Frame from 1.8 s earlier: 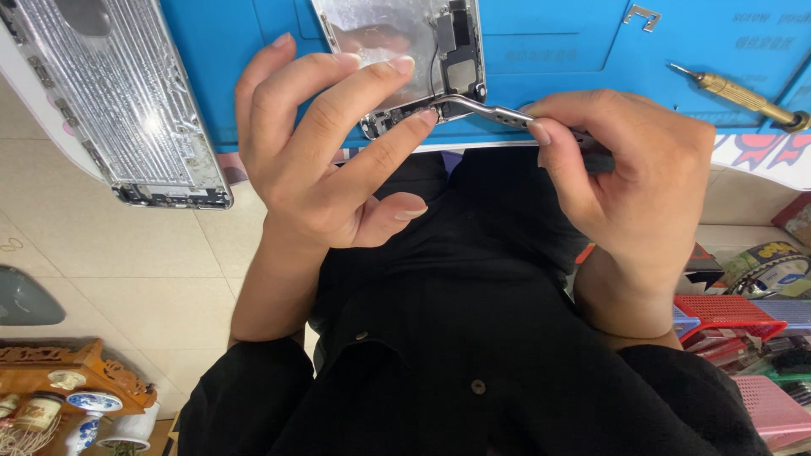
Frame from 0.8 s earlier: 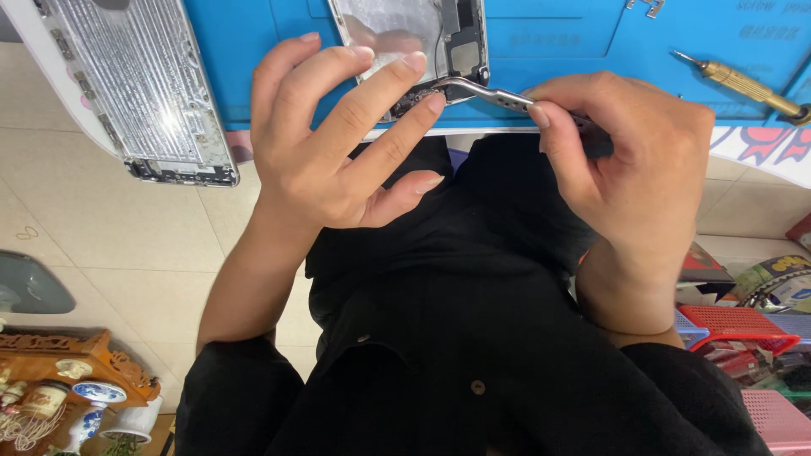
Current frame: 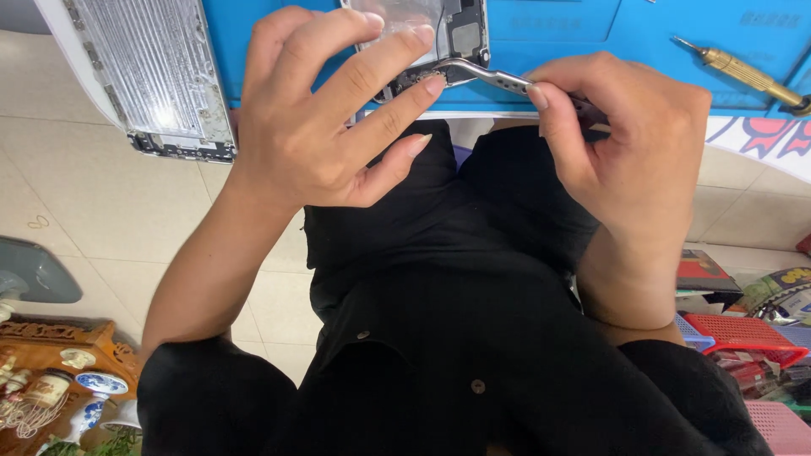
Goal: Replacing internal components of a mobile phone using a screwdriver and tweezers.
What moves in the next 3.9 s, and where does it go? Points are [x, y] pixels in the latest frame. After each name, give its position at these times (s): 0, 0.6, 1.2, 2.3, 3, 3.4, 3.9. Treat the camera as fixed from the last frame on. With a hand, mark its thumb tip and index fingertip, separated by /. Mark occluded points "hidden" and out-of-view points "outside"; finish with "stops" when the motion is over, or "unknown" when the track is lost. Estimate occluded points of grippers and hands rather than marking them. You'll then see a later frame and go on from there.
curved metal tweezers: [513, 84] [512, 84] [511, 80] [509, 79] [573, 66] [536, 89] [517, 101]
silver phone housing with black components: [418, 19] [417, 20] [417, 20] [417, 29] [404, 29] stops
right hand: [544, 86]/[544, 91] [546, 87]/[544, 92] [545, 83]/[543, 88] [549, 84]/[544, 85] [599, 87]/[585, 93] [535, 92]/[553, 85] [511, 101]/[524, 102]

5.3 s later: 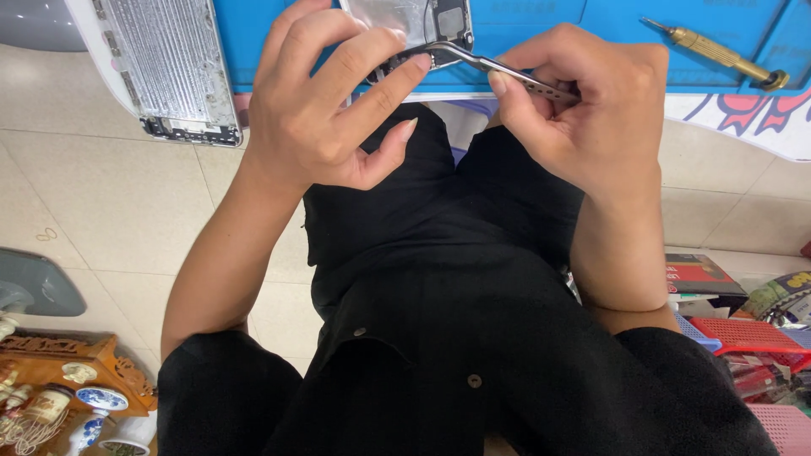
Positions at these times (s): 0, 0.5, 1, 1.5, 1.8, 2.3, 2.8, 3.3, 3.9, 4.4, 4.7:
silver phone housing with black components: [408, 15] [408, 16] [414, 20] [413, 20] [414, 18] [414, 18] [416, 26] [414, 30] [417, 33] [417, 40] [418, 43]

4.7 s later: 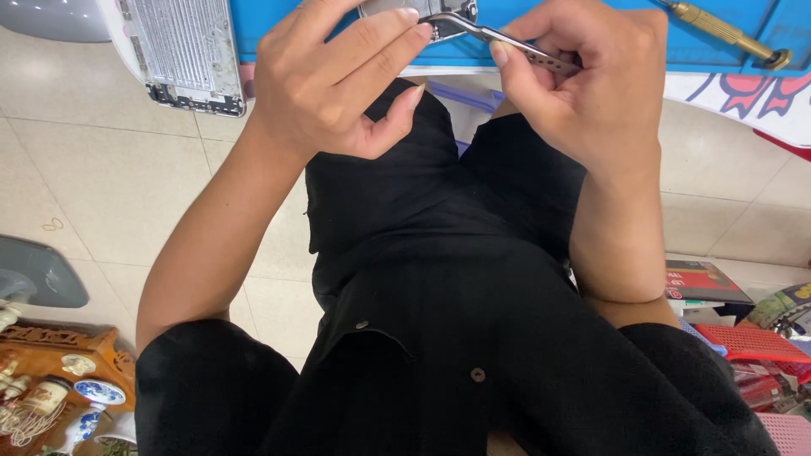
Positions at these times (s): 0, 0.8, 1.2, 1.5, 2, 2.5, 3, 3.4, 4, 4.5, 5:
curved metal tweezers: [508, 42] [509, 42] [511, 41] [511, 40] [511, 41] [510, 41] [509, 42] [506, 40] [503, 36] [513, 56] [501, 75]
silver phone housing with black components: [421, 5] [426, 5] [430, 6] [432, 8] [433, 8] [433, 8] [433, 11] [437, 19] outside outside outside
left hand: [398, 77]/[418, 28] [398, 68]/[422, 27] [397, 69]/[423, 26] [397, 69]/[423, 26] [397, 70]/[423, 27] [395, 68]/[422, 24] [391, 67]/[421, 24] [393, 66]/[419, 24] [383, 44]/outside [390, 53]/outside [386, 36]/outside
right hand: [510, 42]/[526, 48] [509, 41]/[521, 47] [511, 41]/[523, 46] [511, 42]/[522, 47] [511, 43]/[523, 47] [510, 45]/[525, 48] [511, 45]/[524, 48] [511, 47]/[521, 48] [508, 44]/[520, 40] [514, 41]/[551, 28] [477, 88]/[483, 27]

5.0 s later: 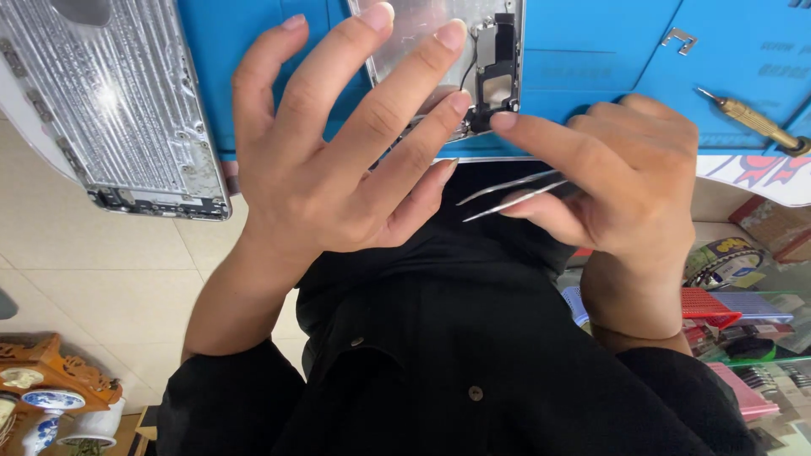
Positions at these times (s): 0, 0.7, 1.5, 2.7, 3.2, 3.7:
curved metal tweezers: [532, 187] [517, 194] [509, 195] [498, 186] [503, 180] [498, 186]
silver phone housing with black components: [437, 38] [444, 43] [440, 43] [428, 57] [425, 62] [435, 66]
left hand: [411, 158]/[441, 92] [404, 145]/[444, 92] [414, 146]/[447, 104] [406, 152]/[447, 119] stops
right hand: [502, 192]/[515, 133] [487, 166]/[483, 125] [482, 167]/[478, 132] [483, 181]/[468, 126] [474, 172]/[491, 125] [479, 176]/[478, 137]

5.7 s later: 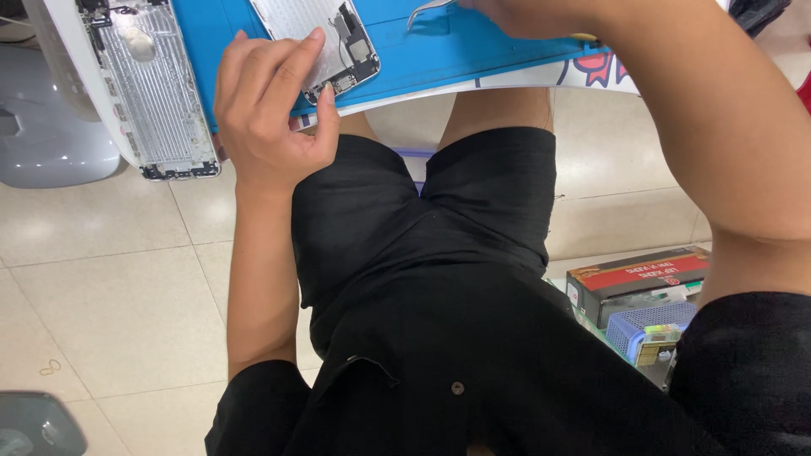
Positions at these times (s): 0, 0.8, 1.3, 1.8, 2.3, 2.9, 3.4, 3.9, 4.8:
curved metal tweezers: [441, 4] [399, 138] [429, 3] outside outside stops
silver phone housing with black components: [310, 25] [318, 29] [318, 29] [318, 29] [318, 29] [316, 5] [318, 2] [322, 9] [325, 11]
small metal bracket: hidden [381, 164] [349, 151] [347, 141] [359, 126] [356, 64] [351, 60] [359, 66] [360, 68]
left hand: [323, 92]/[321, 36] [393, 169]/[374, 150] [351, 158]/[337, 154] [349, 148]/[333, 146] [364, 132]/[356, 121] [338, 92]/[345, 70] [353, 93]/[353, 72] stops
right hand: [476, 20]/[486, 18] [396, 171]/[395, 177] [438, 42]/[430, 29] outside [373, 129]/[367, 118] [376, 71]/[377, 59] [374, 73]/[372, 55] [384, 79]/[376, 62] [380, 100]/[373, 69]

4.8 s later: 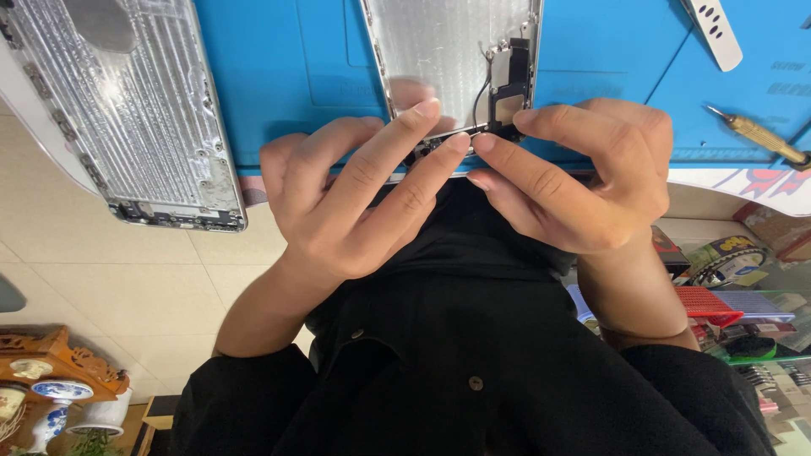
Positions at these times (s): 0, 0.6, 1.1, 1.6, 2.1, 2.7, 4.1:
silver phone housing with black components: [450, 48] [458, 56] [462, 60] [464, 62] [463, 69] [464, 70] [468, 92]
gold precision screwdriver: [763, 137] [763, 137] [763, 137] [763, 137] [763, 137] [763, 137] [786, 122]
left hand: [441, 147]/[455, 139] [456, 209]/[451, 139] [459, 204]/[451, 137] [450, 201]/[450, 141] [449, 200]/[449, 143] [461, 194]/[463, 140] [533, 273]/[569, 269]
right hand: [474, 170]/[484, 137] [468, 167]/[489, 133] [472, 173]/[490, 132] [477, 176]/[493, 130] [488, 164]/[496, 147] [497, 147]/[493, 139] [782, 141]/[790, 136]

